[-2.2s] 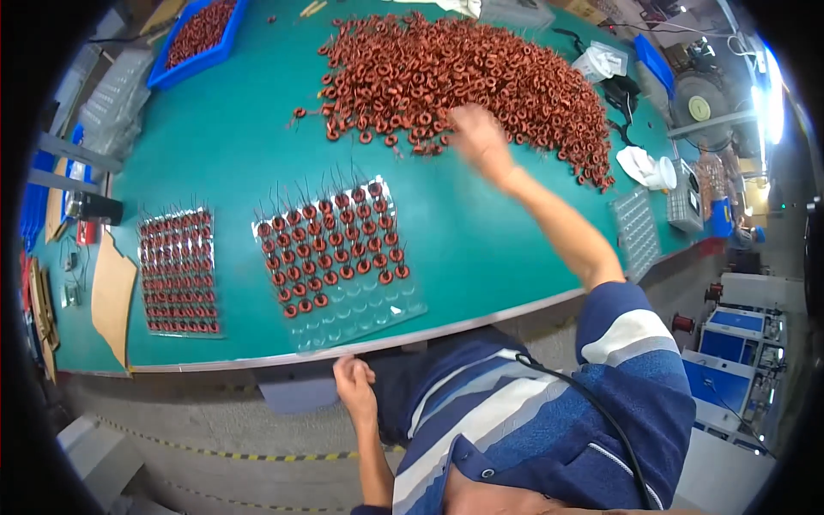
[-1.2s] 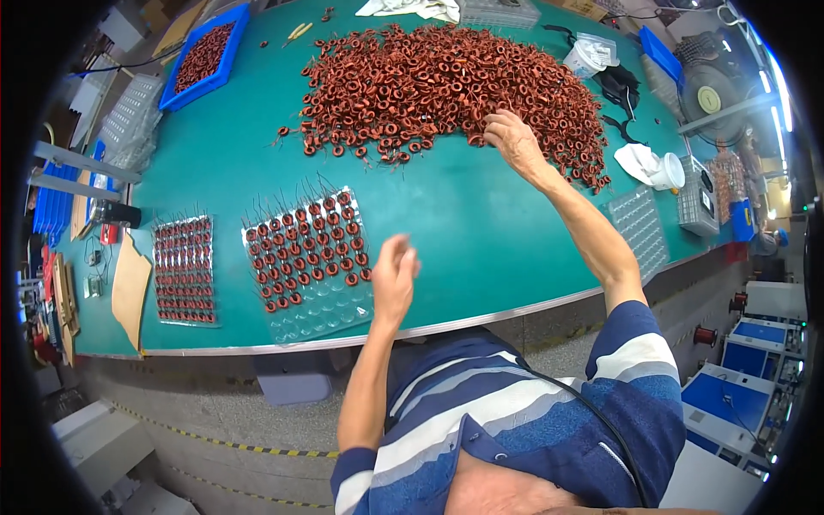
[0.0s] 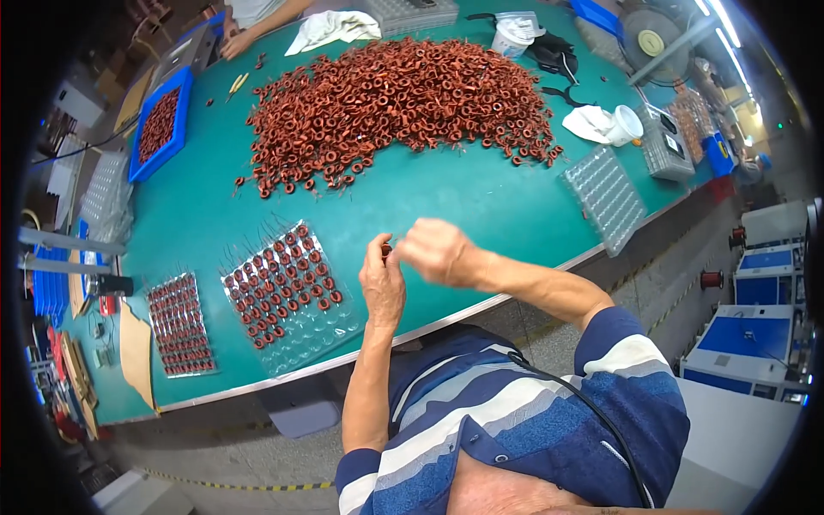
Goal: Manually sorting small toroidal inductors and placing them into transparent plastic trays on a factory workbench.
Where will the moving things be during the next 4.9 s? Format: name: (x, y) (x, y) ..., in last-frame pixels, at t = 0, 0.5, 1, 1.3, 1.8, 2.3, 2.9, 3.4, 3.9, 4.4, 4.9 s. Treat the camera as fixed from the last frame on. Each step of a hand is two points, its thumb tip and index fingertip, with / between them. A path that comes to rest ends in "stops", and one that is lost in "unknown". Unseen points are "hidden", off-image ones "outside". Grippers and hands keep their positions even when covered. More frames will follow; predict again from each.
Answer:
copper-wound toroidal inductor: (386, 251) (393, 256) (393, 247) (388, 281) (380, 288) (383, 292) (354, 305) (371, 307) (384, 295) (399, 315) (371, 298)
left hand: (396, 250)/(391, 236) (396, 248)/(399, 248) (396, 249)/(395, 240) (385, 273)/(391, 270) (388, 281)/(394, 279) (392, 283)/(398, 273) (361, 293)/(364, 282) (374, 298)/(377, 292) (390, 298)/(382, 288) (391, 333)/(392, 322) (373, 299)/(369, 289)
right hand: (408, 248)/(410, 244) (415, 228)/(411, 240) (421, 226)/(415, 243) (404, 245)/(403, 257) (399, 254)/(399, 262) (406, 250)/(400, 257) (374, 263)/(373, 268) (388, 266)/(385, 277) (391, 279)/(397, 291) (397, 307)/(403, 315) (386, 278)/(394, 289)

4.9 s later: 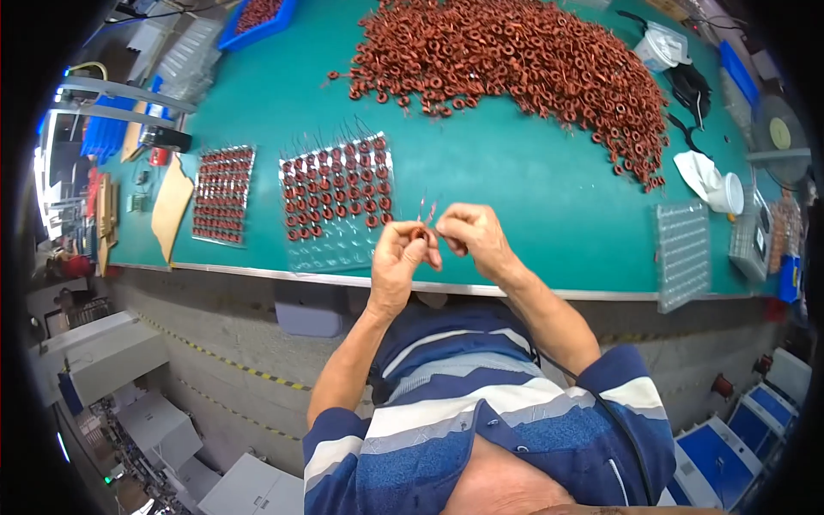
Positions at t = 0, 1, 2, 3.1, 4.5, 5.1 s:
copper-wound toroidal inductor: (421, 236) (383, 250) (336, 226) stops
copper-wound toroidal inductor: hidden hidden hidden (448, 191) (427, 240) (421, 237)
left hand: (423, 238)/(423, 227) (386, 248)/(393, 242) (351, 275)/(347, 264) (418, 241)/(404, 220) (423, 231)/(435, 231) (430, 237)/(431, 225)
right hand: (444, 223)/(447, 237) (394, 222)/(393, 225) (349, 223)/(342, 218) (451, 180)/(450, 188) (447, 216)/(442, 227) (448, 224)/(443, 227)

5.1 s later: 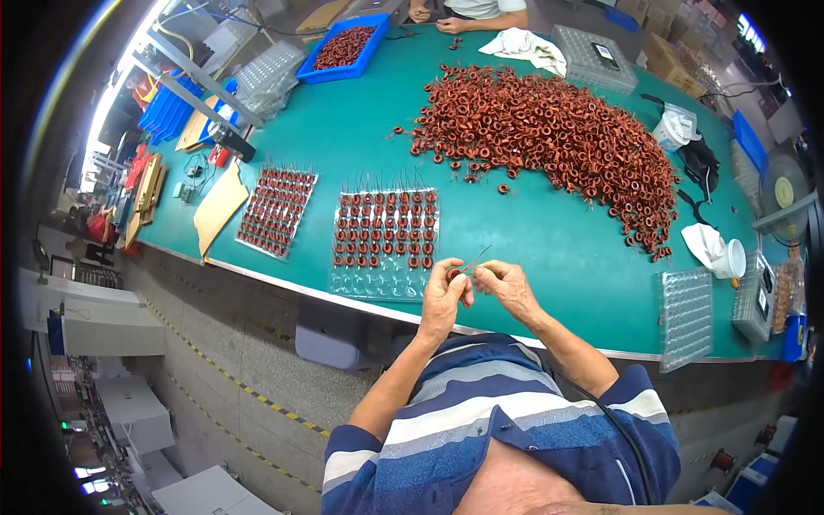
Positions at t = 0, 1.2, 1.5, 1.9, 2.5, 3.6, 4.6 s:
copper-wound toroidal inductor: (455, 276) (469, 287) (467, 288) (462, 268) (460, 287) (447, 291) (430, 291)
left hand: (463, 276)/(466, 266) (470, 291)/(475, 292) (464, 286)/(472, 292) (454, 271)/(465, 270) (461, 296)/(459, 277) (443, 291)/(448, 283) (436, 288)/(438, 290)
right hand: (479, 268)/(474, 272) (485, 272)/(484, 283) (484, 273)/(481, 281) (490, 262)/(480, 272) (472, 275)/(472, 288) (463, 277)/(460, 286) (448, 274)/(449, 284)

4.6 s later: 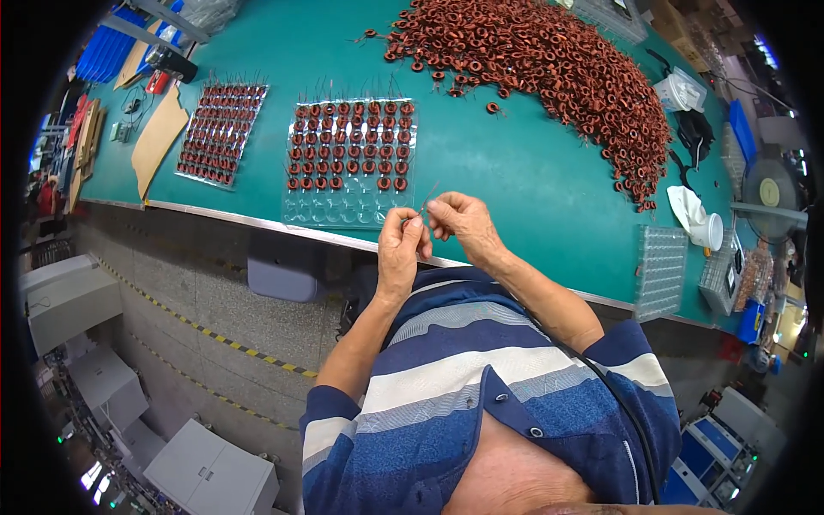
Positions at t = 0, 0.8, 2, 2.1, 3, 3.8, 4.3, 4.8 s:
copper-wound toroidal inductor: (415, 223) (355, 180) stops
copper-wound toroidal inductor: (492, 108) (492, 108) (438, 217) (441, 220) (442, 222) (433, 212) (447, 210) (443, 208)
left hand: (418, 218)/(420, 220) (350, 249)/(346, 239) (439, 212)/(434, 195) (443, 214)/(441, 202) (455, 226)/(450, 207) (433, 214)/(433, 202) (451, 209)/(452, 209) (444, 208)/(446, 207)
right hand: (433, 202)/(431, 213) (356, 169)/(363, 168) (449, 205)/(445, 209) (454, 206)/(449, 210) (460, 204)/(447, 209) (448, 225)/(454, 217) (467, 202)/(467, 203) (464, 197)/(458, 200)

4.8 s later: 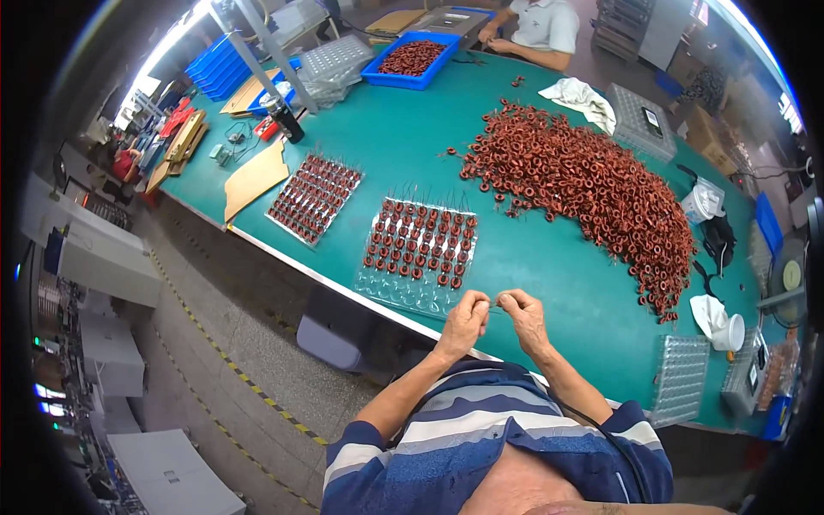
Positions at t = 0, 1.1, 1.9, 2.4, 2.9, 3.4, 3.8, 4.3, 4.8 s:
copper-wound toroidal inductor: (484, 306) (473, 312) (476, 306) (470, 320) (462, 317) (455, 313) (470, 307) (463, 308) (441, 312)
left hand: (485, 304)/(487, 305) (468, 297)/(478, 315) (480, 305)/(478, 302) (470, 336)/(471, 323) (469, 328)/(464, 315) (460, 312)/(462, 305) (468, 307)/(474, 307) (461, 304)/(469, 306) (442, 307)/(443, 300)
right hand: (502, 299)/(498, 301) (490, 305)/(485, 309) (493, 304)/(489, 315) (480, 318)/(481, 326) (475, 313)/(479, 321) (474, 310)/(470, 313) (479, 307)/(478, 304) (486, 295)/(474, 300) (460, 295)/(456, 304)

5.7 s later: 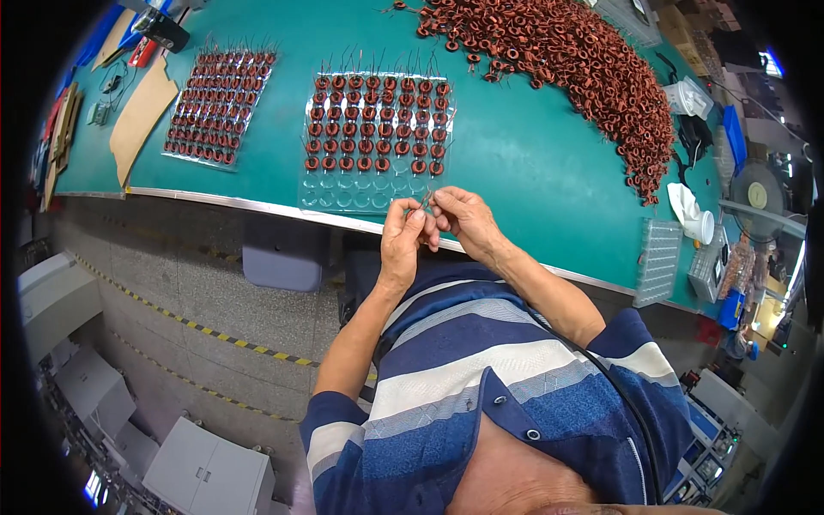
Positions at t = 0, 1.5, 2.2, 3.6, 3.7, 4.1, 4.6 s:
copper-wound toroidal inductor: (420, 214) (407, 166) (380, 168) hidden hidden hidden hidden
left hand: (421, 210)/(423, 208) (385, 227)/(382, 218) (361, 243)/(362, 239) (518, 175)/(517, 173) (517, 175)/(517, 173) (512, 174)/(517, 178) (530, 183)/(533, 190)
right hand: (441, 191)/(435, 202) (412, 158)/(412, 152) (577, 124)/(595, 108) (522, 201)/(532, 161) (520, 204)/(529, 162) (511, 211)/(524, 187) (545, 192)/(535, 185)

